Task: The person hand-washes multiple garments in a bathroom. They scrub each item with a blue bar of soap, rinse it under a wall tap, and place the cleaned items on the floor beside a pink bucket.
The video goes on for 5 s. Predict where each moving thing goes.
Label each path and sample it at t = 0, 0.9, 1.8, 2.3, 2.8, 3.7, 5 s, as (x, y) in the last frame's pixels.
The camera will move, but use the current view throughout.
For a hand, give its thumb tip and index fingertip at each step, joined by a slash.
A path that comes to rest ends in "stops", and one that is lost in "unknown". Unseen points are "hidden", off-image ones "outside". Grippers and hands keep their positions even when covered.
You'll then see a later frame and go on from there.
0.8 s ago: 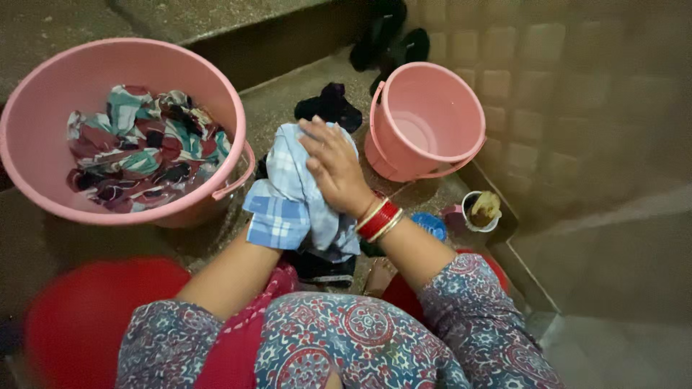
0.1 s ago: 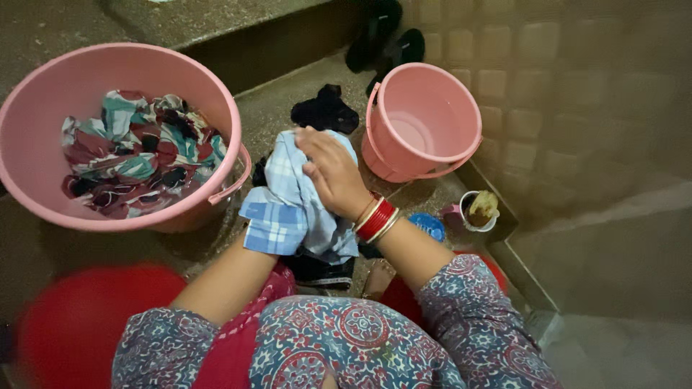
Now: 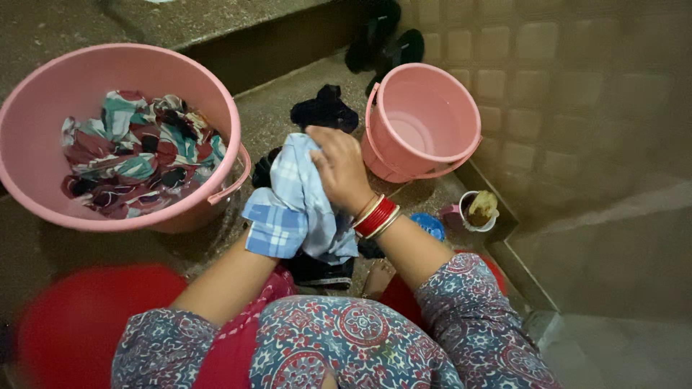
light blue checked shirt: (299, 200) (320, 183) (306, 228) stops
large pink bucket: (119, 138) (119, 138) (119, 138) (119, 166) (105, 165) (102, 170) (98, 170)
maroon and teal patterned garment: (141, 153) (141, 153) (138, 170) (145, 169) (133, 172) (124, 187) (104, 187)
blue soap bar: hidden hidden (255, 169) (219, 143) (209, 143) (206, 144) (190, 154)
left hand: (320, 164)/(321, 148) (336, 160)/(332, 136) (102, 180)/(83, 164) (119, 181)/(74, 135) (153, 193)/(157, 190) (204, 236)/(202, 230) (214, 213)/(221, 201)
right hand: (316, 151)/(313, 131) (342, 166)/(332, 160) (239, 147)/(229, 134) (207, 143)/(202, 126) (196, 146)/(195, 129) (190, 149)/(187, 142) (188, 154)/(186, 142)

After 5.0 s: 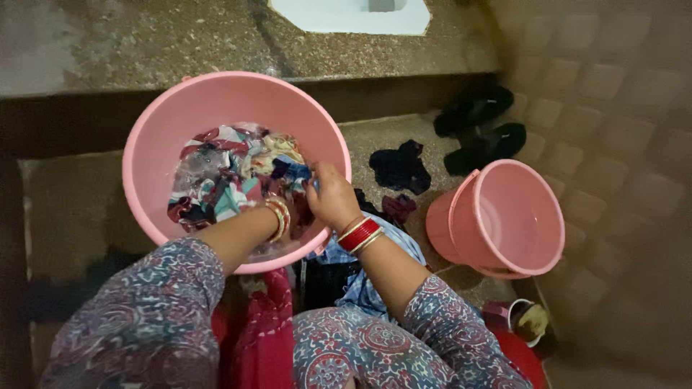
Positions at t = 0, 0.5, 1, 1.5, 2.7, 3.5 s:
maroon and teal patterned garment: (227, 182) (223, 183) (237, 178) (253, 214) stops
blue soap bar: (315, 184) (313, 190) (317, 187) (323, 184) (366, 191) (512, 232)
navy underwear with blue waistband: (290, 170) (290, 170) (290, 170) (301, 174) (396, 235) (448, 242)
left hand: (288, 222)/(296, 213) (284, 218)/(287, 212) (279, 202)/(280, 198) (288, 169)/(286, 167) (401, 107)/(386, 118) (390, 163)/(388, 155)
right hand: (313, 183)/(315, 172) (309, 193)/(312, 180) (316, 185)/(321, 177) (320, 184)/(325, 175) (350, 198)/(359, 162) (501, 227)/(497, 228)

